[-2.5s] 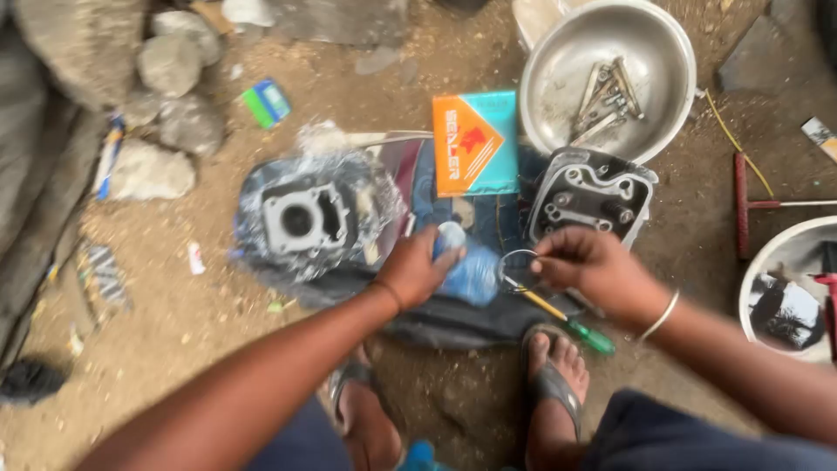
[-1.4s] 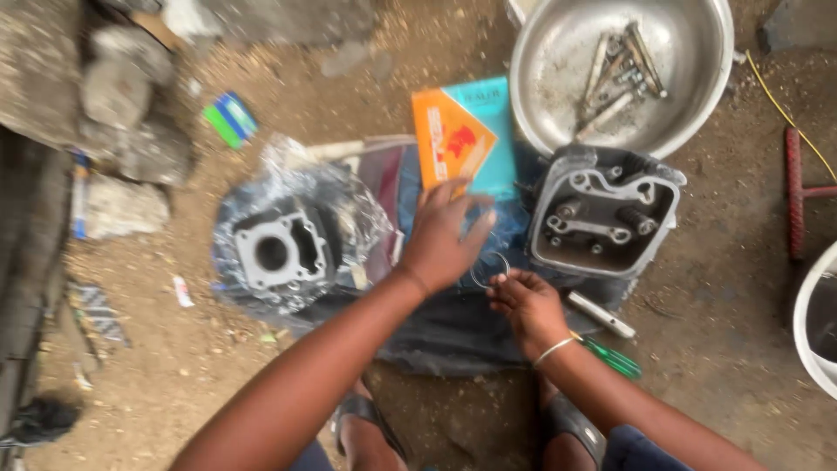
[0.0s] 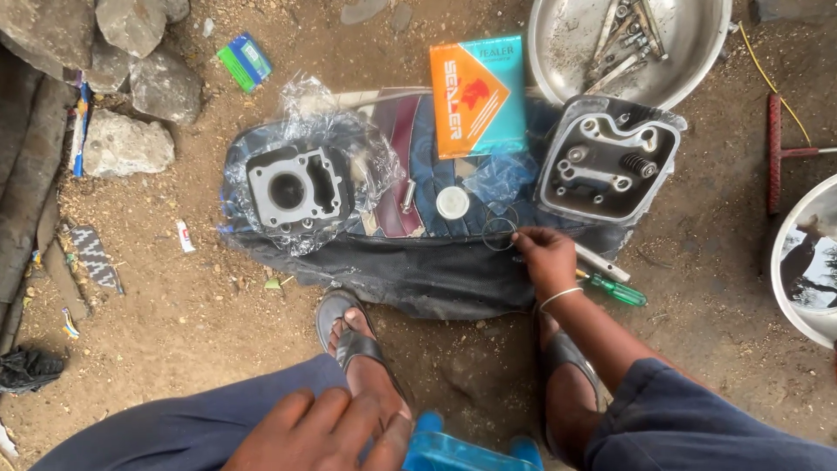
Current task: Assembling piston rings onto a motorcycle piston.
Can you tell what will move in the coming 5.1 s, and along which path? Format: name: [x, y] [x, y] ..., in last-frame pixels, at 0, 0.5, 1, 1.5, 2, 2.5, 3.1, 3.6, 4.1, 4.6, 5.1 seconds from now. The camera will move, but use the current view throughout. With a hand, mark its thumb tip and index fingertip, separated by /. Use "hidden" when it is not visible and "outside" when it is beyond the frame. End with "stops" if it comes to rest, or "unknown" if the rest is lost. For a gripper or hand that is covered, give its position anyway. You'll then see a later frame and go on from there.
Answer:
wavy oil expander ring: hidden [500, 221] [507, 228] [513, 236] [519, 243] [515, 270] [544, 374] outside hidden hidden hidden
left hand: [384, 453]/[398, 416] [386, 444]/[399, 409] [378, 450]/[394, 414] [373, 446]/[391, 406] [378, 441]/[394, 403] [381, 428]/[396, 404] outside unknown
right hand: [514, 236]/[517, 232] [523, 231]/[527, 225] [520, 225]/[522, 228] [540, 229]/[542, 232] [536, 242]/[537, 234] [534, 264]/[525, 251] outside/[500, 389] outside unknown

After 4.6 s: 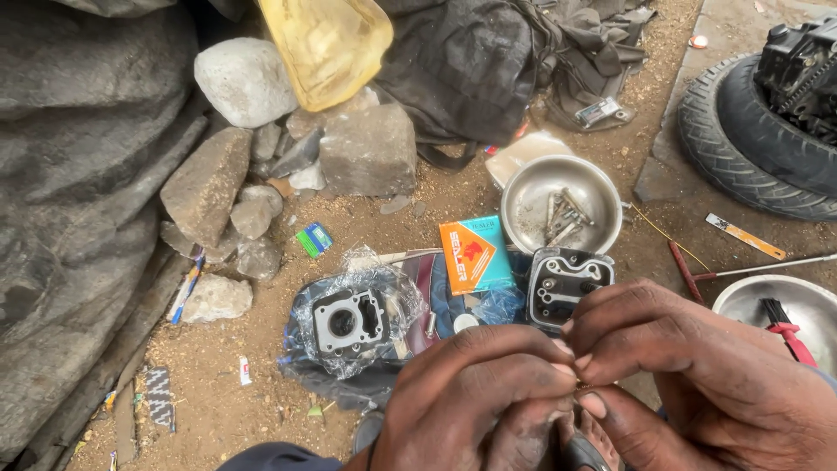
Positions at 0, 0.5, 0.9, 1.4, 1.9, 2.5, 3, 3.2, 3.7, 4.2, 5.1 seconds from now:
silver piston: [466, 323] [466, 323] [466, 323] [466, 323] [466, 323] [466, 323] [466, 323] [466, 323] [466, 323] [452, 323] [474, 409]
wavy oil expander ring: [579, 377] [572, 371] [572, 371] [571, 368] [559, 344] hidden hidden hidden hidden [601, 211] [537, 371]
left hand: [562, 407]/[554, 369] [551, 390]/[548, 358] [554, 386]/[549, 355] [556, 390]/[544, 347] [556, 384]/[540, 333] [486, 288]/[482, 286] [483, 288]/[494, 296] [484, 313]/[496, 312] [465, 366]/[447, 316] [462, 337]/[443, 304] outside/[454, 385]
right hand: [583, 396]/[587, 371] [579, 396]/[577, 369] [581, 396]/[577, 371] [579, 389]/[574, 362] [591, 372]/[574, 342] [560, 337]/[564, 294] [511, 338]/[507, 310] [545, 285]/[552, 271] unknown

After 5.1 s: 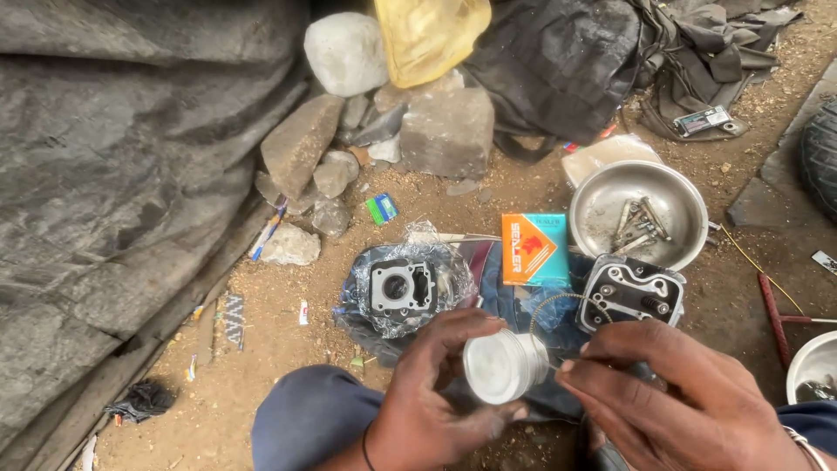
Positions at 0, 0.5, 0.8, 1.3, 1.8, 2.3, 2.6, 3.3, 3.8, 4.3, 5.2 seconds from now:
silver piston: [505, 366] [494, 340] [495, 335] [497, 330] [496, 329] [489, 337] [488, 340] [489, 356] [492, 361] [494, 360] [474, 336]
wavy oil expander ring: [570, 327] [560, 335] [561, 339] [560, 345] [554, 342] [544, 355] [543, 357] [537, 357] [521, 347] [498, 339] [474, 324]
left hand: [514, 414]/[491, 325] [510, 382]/[476, 302] [505, 378]/[487, 293] [502, 376]/[486, 299] [497, 377]/[486, 298] [475, 377]/[480, 287] [466, 381]/[477, 285] [463, 394]/[486, 281] [451, 395]/[496, 269] [447, 394]/[498, 262] [464, 359]/[422, 229]
right hand: [579, 396]/[575, 369] [569, 409]/[561, 374] [571, 413]/[558, 378] [550, 412]/[547, 375] [548, 415]/[546, 379] [544, 422]/[545, 392] [550, 421]/[549, 394] [576, 407]/[559, 387] [574, 378]/[551, 365] [554, 370]/[535, 349] [515, 360]/[503, 330]

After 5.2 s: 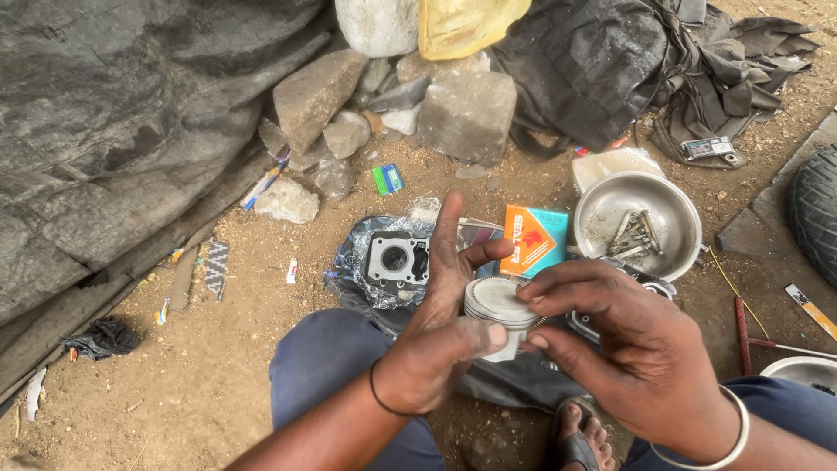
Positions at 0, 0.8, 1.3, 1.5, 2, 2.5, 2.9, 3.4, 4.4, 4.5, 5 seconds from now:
silver piston: [501, 315] [495, 268] [485, 276] [488, 280] [490, 284] [490, 289] [493, 293] [503, 307] [515, 303] [524, 309] [534, 314]
wavy oil expander ring: [504, 304] [499, 264] [487, 274] [489, 277] [492, 282] [490, 289] [493, 296] [505, 299] [531, 305] [540, 311] [550, 316]
left hand: [498, 335]/[455, 200] [458, 252]/[495, 245] [445, 251]/[484, 239] [447, 255]/[482, 241] [449, 254]/[480, 244] [444, 253]/[492, 249] [446, 254]/[492, 243] [500, 314]/[480, 243] [519, 325]/[458, 226] [527, 332]/[466, 227] [538, 348]/[515, 249]
right hand: [540, 346]/[535, 313] [512, 299]/[537, 279] [512, 312]/[527, 283] [514, 323]/[528, 303] [511, 334]/[533, 309] [509, 335]/[541, 306] [514, 338]/[545, 293] [526, 396]/[542, 273] [543, 381]/[552, 264] [542, 372]/[549, 256] [549, 355]/[546, 276]

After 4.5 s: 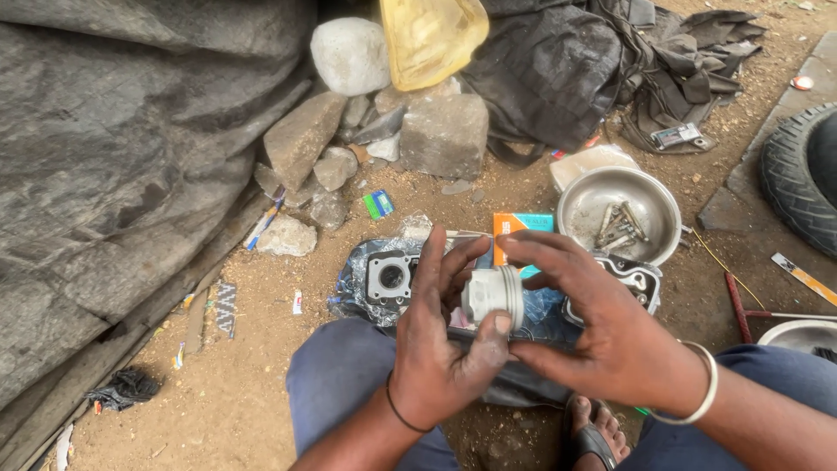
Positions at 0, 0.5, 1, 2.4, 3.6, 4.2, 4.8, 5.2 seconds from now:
silver piston: [493, 298] [503, 301] [502, 295] [496, 284] [421, 263] [381, 216] [397, 210] [408, 204]
wavy oil expander ring: [507, 298] [517, 301] [516, 294] [509, 279] hidden [385, 230] [404, 222] [416, 214]
left hand: [498, 319]/[431, 230] [509, 332]/[480, 245] [515, 324]/[474, 245] [510, 310]/[475, 254] [398, 258]/[421, 241] [361, 209]/[375, 196] [378, 197]/[391, 179] [390, 190]/[401, 174]
right hand: [517, 355]/[506, 246] [523, 338]/[507, 265] [527, 332]/[503, 259] [522, 322]/[509, 251] [498, 286]/[463, 218] [535, 343]/[521, 341] [529, 341]/[527, 337] [527, 323]/[523, 317]

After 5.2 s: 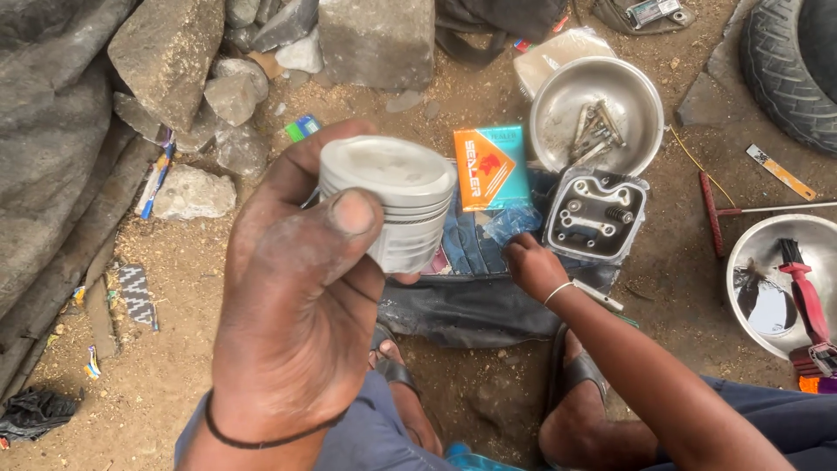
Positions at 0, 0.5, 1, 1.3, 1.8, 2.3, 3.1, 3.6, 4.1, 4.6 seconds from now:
silver piston: [390, 201] [404, 184] [411, 153] [417, 141] [408, 125] [410, 101] [433, 90] [524, 232] [551, 259] [548, 255]
bunch of thin piston rings: [506, 259] [510, 254] [509, 254] [509, 251] [505, 250] [516, 255] [520, 285] [520, 285] hidden hidden
wavy oil expander ring: [408, 218] [426, 204] [432, 173] [434, 164] [424, 143] [426, 118] [449, 100] [513, 189] [557, 251] [554, 255]
thin steel piston ring: hidden hidden hidden hidden hidden hidden hidden [638, 311] [554, 362] [562, 387]
left hand: [356, 195]/[361, 135] [370, 173]/[377, 111] [358, 140]/[379, 95] [369, 112]/[381, 80] [365, 94]/[372, 73] [346, 112]/[373, 74] [364, 105]/[384, 102] [502, 228]/[498, 172] [509, 244]/[546, 220] [503, 244]/[566, 225]
right hand: [509, 260]/[503, 253] [515, 261]/[522, 255] [517, 268]/[516, 263] [510, 273]/[512, 262] [518, 268]/[515, 261] [517, 278]/[515, 269] [531, 222]/[534, 220] [693, 321]/[636, 275] [612, 397]/[598, 369] [639, 456]/[577, 413]

